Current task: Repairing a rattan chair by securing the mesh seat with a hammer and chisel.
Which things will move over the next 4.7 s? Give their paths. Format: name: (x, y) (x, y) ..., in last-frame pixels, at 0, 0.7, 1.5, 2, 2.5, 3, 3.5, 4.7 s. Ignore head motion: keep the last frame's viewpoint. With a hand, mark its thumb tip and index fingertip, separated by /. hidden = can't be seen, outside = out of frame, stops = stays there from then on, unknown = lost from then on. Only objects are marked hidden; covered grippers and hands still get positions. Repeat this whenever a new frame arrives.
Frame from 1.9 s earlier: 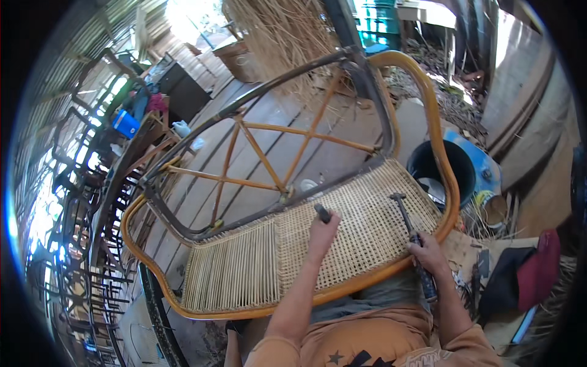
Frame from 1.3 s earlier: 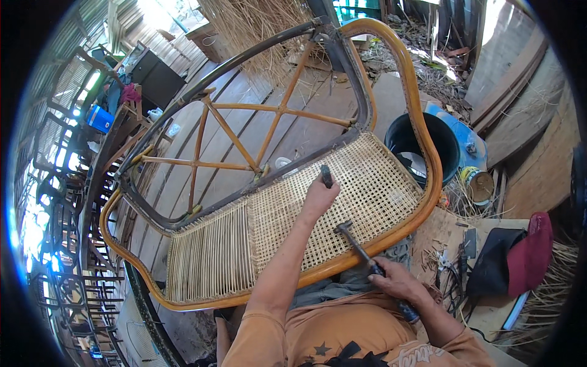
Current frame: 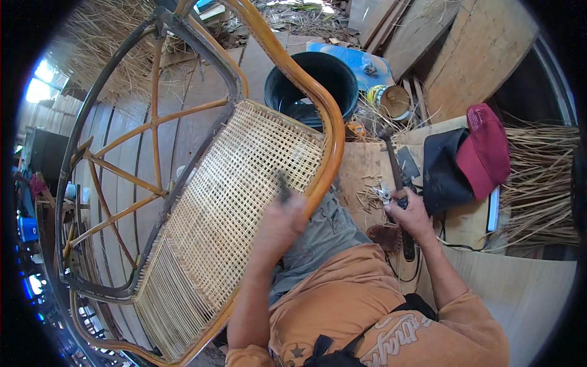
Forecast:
hammer with black wrapped handle: (400, 191) (396, 212) (419, 204) (300, 201) (291, 162) (273, 172) (263, 177) (261, 168)
small chisel with black wrapped handle: (283, 188) (371, 198) (360, 193) stops
flat brown wooden wedge: (385, 237) (385, 237) (388, 217) (277, 235) (194, 162) (208, 154) (212, 149) (193, 151)
left hand: (298, 196)/(296, 205) (374, 218)/(373, 212) (380, 220)/(372, 207) (293, 248)/(275, 208) (196, 154)/(185, 150) (215, 150)/(202, 145) (217, 145)/(205, 142) (199, 145)/(187, 142)
right hand: (386, 208)/(392, 199) (399, 237)/(403, 224) (406, 213)/(410, 198) (298, 218)/(295, 205) (288, 179)/(285, 161) (266, 171)/(266, 174) (249, 163)/(250, 176) (250, 171)/(256, 175)

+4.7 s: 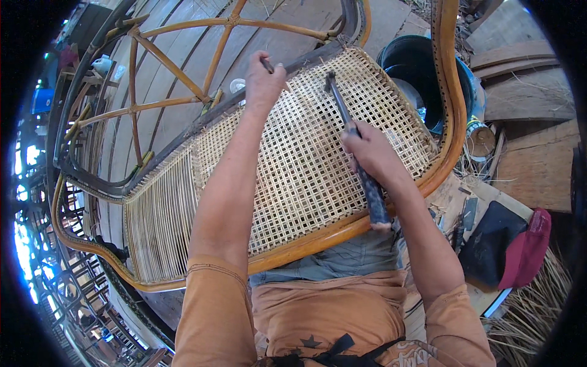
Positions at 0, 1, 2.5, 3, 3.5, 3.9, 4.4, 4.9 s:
hammer with black wrapped handle: (355, 139) (300, 133) (368, 189) (396, 214) (383, 222) (377, 213) (392, 224) (393, 232)
flat brown wooden wedge: (272, 72) (276, 74) (309, 100) (306, 119) (313, 123) (319, 116) (317, 132) (330, 145)
left hand: (283, 68)/(268, 57) (289, 74)/(273, 61) (320, 98)/(301, 81) (315, 115)/(303, 99) (318, 120)/(308, 106) (325, 118)/(318, 103) (326, 127)/(317, 112) (334, 140)/(326, 126)
right hand: (341, 137)/(343, 144) (303, 143)/(304, 138) (366, 170)/(361, 182) (391, 215)/(385, 213) (379, 225)/(370, 220) (385, 197)/(374, 209) (395, 217)/(382, 226) (395, 230)/(380, 225)

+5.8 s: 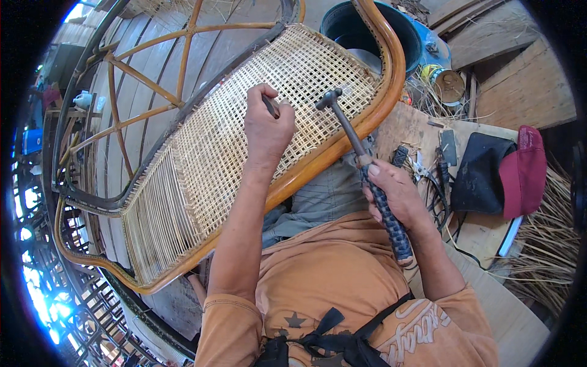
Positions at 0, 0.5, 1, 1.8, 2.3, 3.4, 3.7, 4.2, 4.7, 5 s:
hammer with black wrapped handle: (368, 171) (366, 172) (365, 175) (382, 175) (352, 140) (350, 150) (342, 164) (346, 225) (318, 203) (319, 211)
flat brown wooden wedge: (273, 108) (270, 111) (283, 116) (248, 116) (251, 96) (268, 98) (268, 100) (269, 117) (271, 118) (264, 119)
left hand: (283, 102)/(274, 93) (283, 106)/(272, 96) (292, 110)/(281, 101) (251, 107)/(239, 99) (256, 91)/(245, 83) (276, 97)/(265, 87) (274, 97)/(264, 86) (280, 112)/(266, 102) (282, 109)/(268, 100) (274, 109)/(260, 100)
right hand: (371, 165)/(357, 167) (369, 173)/(354, 171) (367, 176)/(352, 172) (382, 178)/(369, 176) (349, 142)/(342, 140) (349, 147)/(339, 149) (341, 163)/(333, 162) (354, 245)/(349, 216) (326, 221)/(328, 200) (328, 231)/(331, 208)

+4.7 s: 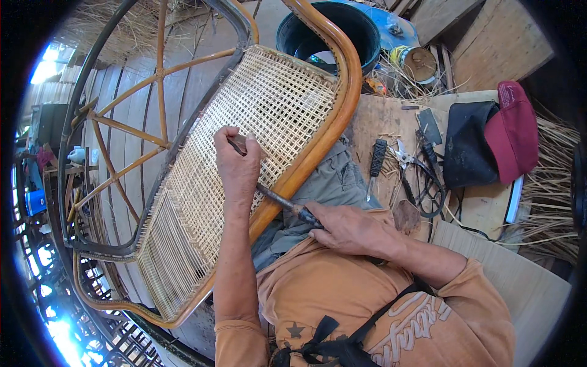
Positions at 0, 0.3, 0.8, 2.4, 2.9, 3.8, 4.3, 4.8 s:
hammer with black wrapped handle: (305, 215) (308, 222) (316, 226) (304, 217) (284, 201) (305, 215) (310, 223) (289, 208)
flat brown wooden wedge: (243, 146) (236, 149) (247, 158) (227, 143) (230, 139) (238, 150) (216, 157) (202, 145)
left hand: (251, 136)/(236, 130) (242, 137)/(228, 132) (255, 147)/(239, 141) (234, 136)/(222, 130) (235, 133)/(223, 126) (243, 144)/(231, 137) (218, 150)/(207, 144) (202, 141)/(194, 136)
right hand: (315, 230)/(314, 210) (320, 239)/(319, 217) (328, 245)/(323, 219) (316, 232)/(312, 209) (292, 213)/(300, 198) (315, 229)/(319, 210) (324, 242)/(322, 217) (303, 221)/(304, 200)

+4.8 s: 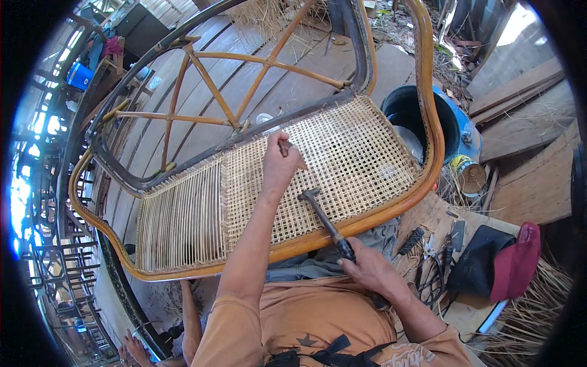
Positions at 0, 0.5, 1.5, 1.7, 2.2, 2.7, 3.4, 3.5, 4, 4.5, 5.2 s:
hammer with black wrapped handle: (342, 246) (336, 233) (334, 230) (333, 231) (338, 229) (309, 271) stops
flat brown wooden wedge: (290, 151) (308, 144) (310, 154) (312, 153) (312, 152) (245, 213) (262, 226) stops
left hand: (293, 148)/(287, 138) (315, 142)/(310, 133) (314, 151)/(309, 142) (317, 152)/(313, 143) (316, 152)/(311, 141) (239, 213)/(232, 204) (259, 227)/(250, 218) (260, 228)/(251, 217) (261, 233)/(250, 222) (258, 229)/(248, 218) (255, 229)/(244, 218)
right hand: (343, 261)/(350, 245) (334, 246)/(341, 234) (332, 245)/(341, 235) (331, 245)/(340, 235) (335, 242)/(345, 229) (329, 284)/(318, 266) (326, 160)/(330, 163) (327, 160)/(331, 163) (320, 165)/(324, 166) (318, 178)/(319, 177) (306, 176)/(311, 175)

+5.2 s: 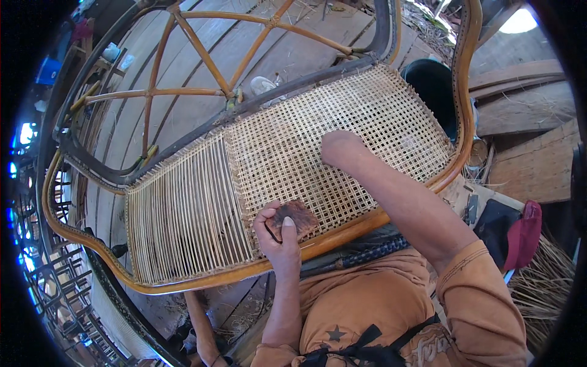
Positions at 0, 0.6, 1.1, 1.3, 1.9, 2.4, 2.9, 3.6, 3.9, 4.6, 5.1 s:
hammer with black wrapped handle: (347, 261) (345, 254) (387, 253) (436, 194) (465, 130) (467, 153) (429, 225) (394, 228) (392, 219) (375, 198) (381, 188)
flat brown wooden wedge: (293, 219) (244, 232) (268, 170) (305, 136) (336, 161) (338, 124) (345, 125) (351, 130) (353, 127) (354, 128) (356, 133)
left hand: (287, 222)/(273, 210) (232, 238)/(215, 225) (259, 165)/(244, 153) (302, 128)/(290, 117) (335, 159)/(325, 145) (342, 117)/(333, 104) (348, 118)/(341, 107) (354, 124)/(347, 112) (353, 117)/(347, 107) (354, 115)/(339, 103) (355, 113)/(342, 102)
right hand: (331, 153)/(333, 151) (353, 258)/(348, 245) (398, 265)/(393, 254) (432, 212)/(425, 199) (461, 132)/(459, 121) (460, 158)/(461, 144) (423, 238)/(422, 229) (395, 238)/(396, 228) (391, 230)/(393, 221) (374, 209)/(378, 206) (380, 194)/(384, 193)

